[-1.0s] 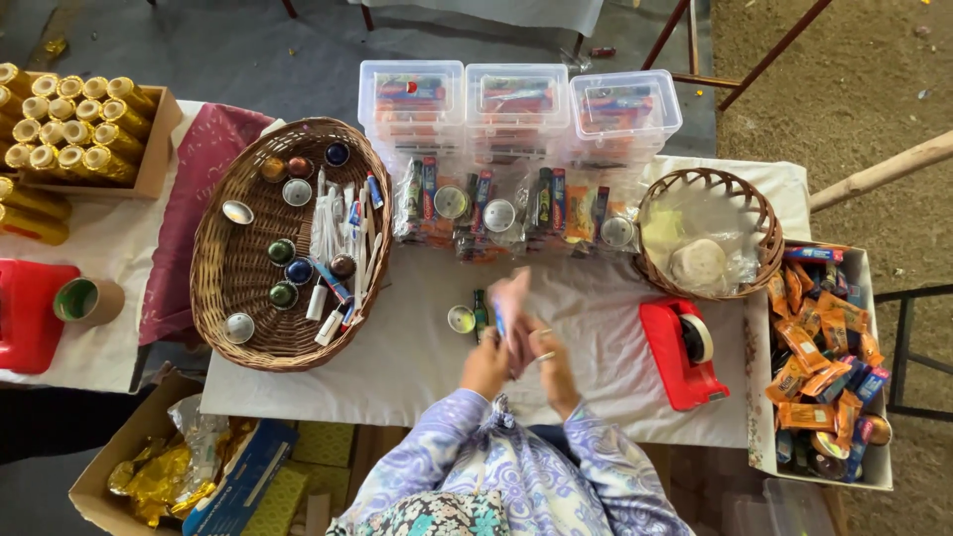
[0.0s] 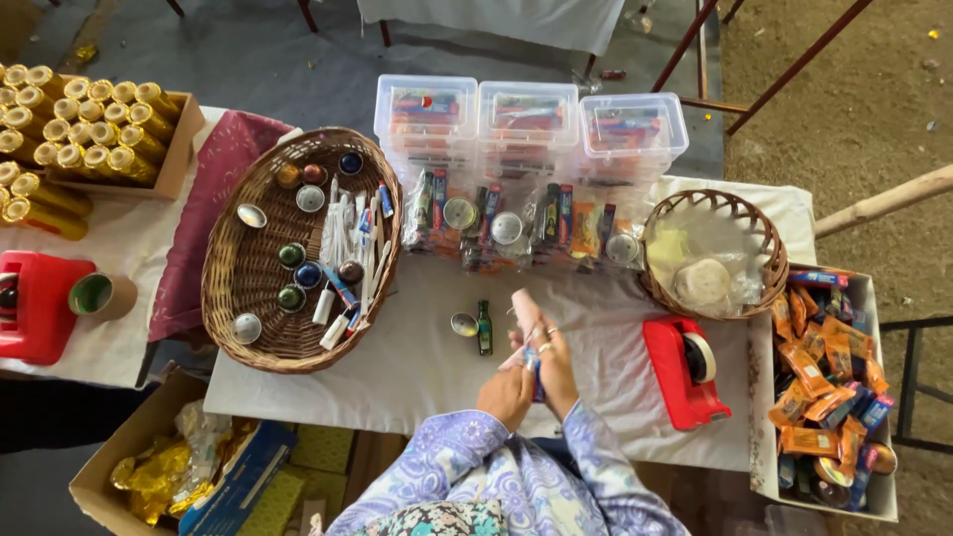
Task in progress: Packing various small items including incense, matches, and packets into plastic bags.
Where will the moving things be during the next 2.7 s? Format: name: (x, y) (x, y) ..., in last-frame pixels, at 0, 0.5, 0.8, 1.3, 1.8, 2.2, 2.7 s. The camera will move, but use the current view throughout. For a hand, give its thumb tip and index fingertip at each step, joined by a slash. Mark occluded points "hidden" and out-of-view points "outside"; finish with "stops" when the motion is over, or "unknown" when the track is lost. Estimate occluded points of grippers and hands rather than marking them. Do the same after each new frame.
small red and blue toothpaste box: (533, 372) (532, 368) (555, 353) (505, 320) (563, 361) (529, 322) (557, 355)
pale pink cloth: (527, 323) (524, 323) (559, 315) (518, 331) (557, 333) (518, 337) (561, 321)
left hand: (523, 367)/(526, 365) (519, 346)/(522, 369) (545, 380)/(530, 375) (501, 342)/(507, 365) (546, 385)/(535, 406) (528, 355)/(520, 358) (539, 374)/(544, 403)
right hand: (537, 325)/(529, 308) (546, 328)/(523, 327) (584, 317)/(557, 312) (521, 344)/(508, 335) (581, 321)/(564, 328) (547, 334)/(521, 336) (578, 325)/(558, 336)

